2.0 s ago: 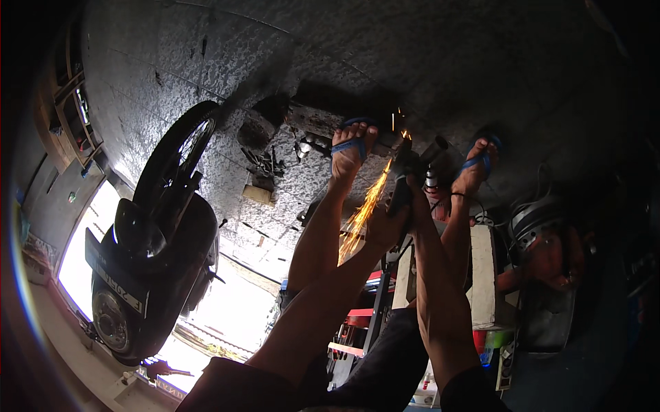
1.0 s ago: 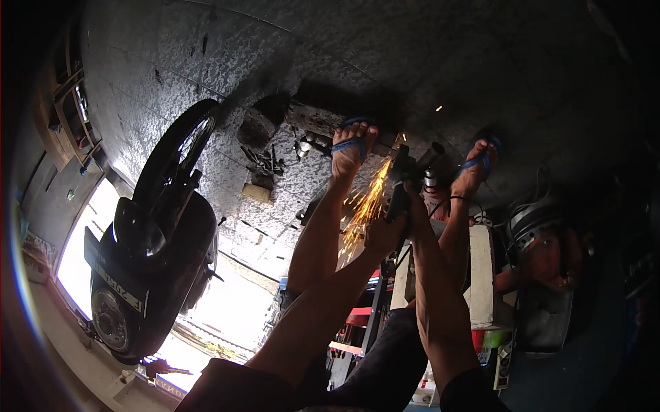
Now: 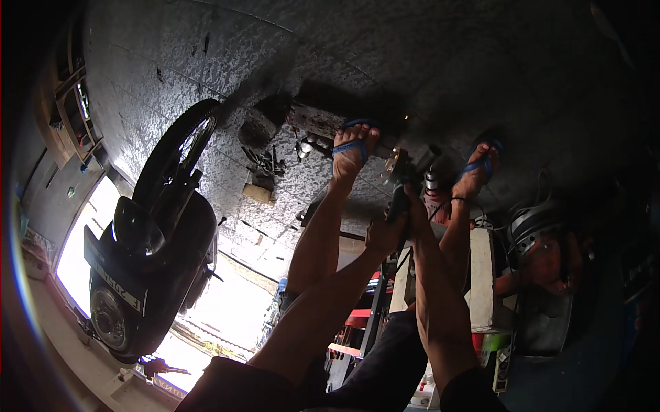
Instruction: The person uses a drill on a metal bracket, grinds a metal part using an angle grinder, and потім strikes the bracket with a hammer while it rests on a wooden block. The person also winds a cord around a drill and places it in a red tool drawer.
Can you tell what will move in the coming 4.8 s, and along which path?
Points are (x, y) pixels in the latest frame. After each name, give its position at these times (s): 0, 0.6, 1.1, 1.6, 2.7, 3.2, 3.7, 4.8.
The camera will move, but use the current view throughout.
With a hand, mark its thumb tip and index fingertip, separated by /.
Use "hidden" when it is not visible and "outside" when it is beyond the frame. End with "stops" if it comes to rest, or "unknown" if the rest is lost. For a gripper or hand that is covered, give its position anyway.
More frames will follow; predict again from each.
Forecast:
blue angle grinder: (401, 185) (402, 191) (405, 186) (418, 190) (518, 182) (527, 144) (513, 116) (475, 141)
left hand: (376, 137)/(380, 128) (378, 138)/(379, 130) (378, 139)/(381, 129) (383, 137)/(382, 130) (355, 231)/(353, 227) (343, 247)/(343, 242) (334, 201)/(334, 197) (380, 148)/(390, 138)
right hand: (410, 185)/(396, 196) (412, 186)/(396, 197) (415, 181)/(399, 193) (429, 184)/(413, 195) (532, 156)/(513, 154) (477, 145)/(488, 141) (477, 145)/(484, 141) (496, 151)/(482, 130)

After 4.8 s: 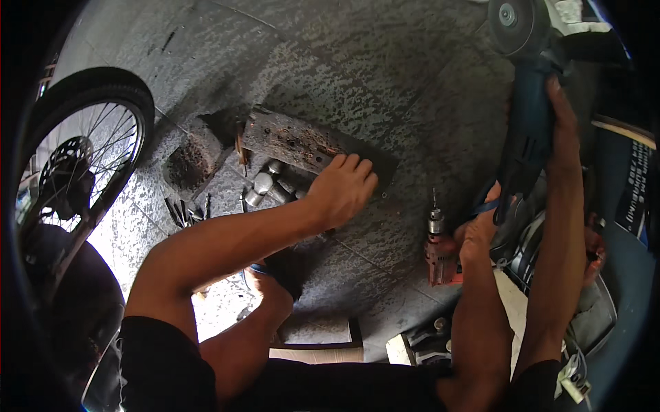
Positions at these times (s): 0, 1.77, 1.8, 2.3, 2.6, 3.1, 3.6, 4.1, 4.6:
blue angle grinder: (531, 93) (475, 234) (480, 234) (471, 237) (470, 242) (482, 239) (490, 238) (561, 235) hidden
flat metal bracket: (373, 187) (350, 222) (348, 217) (353, 194) (363, 200) (345, 209) (346, 189) (360, 154) (356, 151)
left hand: (371, 187)/(383, 170) (351, 212)/(353, 198) (348, 210)/(351, 194) (354, 198)/(358, 192) (354, 205)/(359, 198) (352, 208)/(361, 198) (358, 174)/(352, 162) (359, 139)/(349, 131) (275, 204)/(276, 196)
right hand: (563, 76)/(529, 84) (461, 252)/(507, 210) (464, 252)/(509, 211) (461, 262)/(504, 218) (456, 266)/(503, 227) (464, 259)/(508, 218) (474, 257)/(510, 217) (536, 258)/(581, 232) unknown

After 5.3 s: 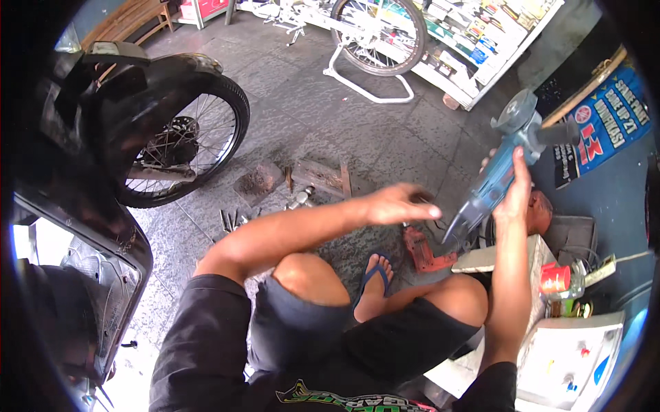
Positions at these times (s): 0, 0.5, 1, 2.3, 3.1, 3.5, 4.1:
blue angle grinder: (502, 167) (466, 165) (434, 172) (446, 182) stops
red electric drill: (422, 250) (422, 250) (422, 250) (420, 234) (405, 161) (396, 172) (383, 175)
left hand: (435, 210)/(427, 199) (449, 206)/(438, 207) (425, 206)/(413, 197) (387, 220)/(377, 224) (374, 153)/(389, 160) (368, 159)/(373, 174) (353, 173)/(355, 176)
right hand: (522, 146)/(503, 146) (479, 151)/(461, 150) (426, 172)/(430, 176) (411, 244)/(422, 233) (433, 186)/(426, 158) (419, 189)/(415, 173) (407, 184)/(396, 169)

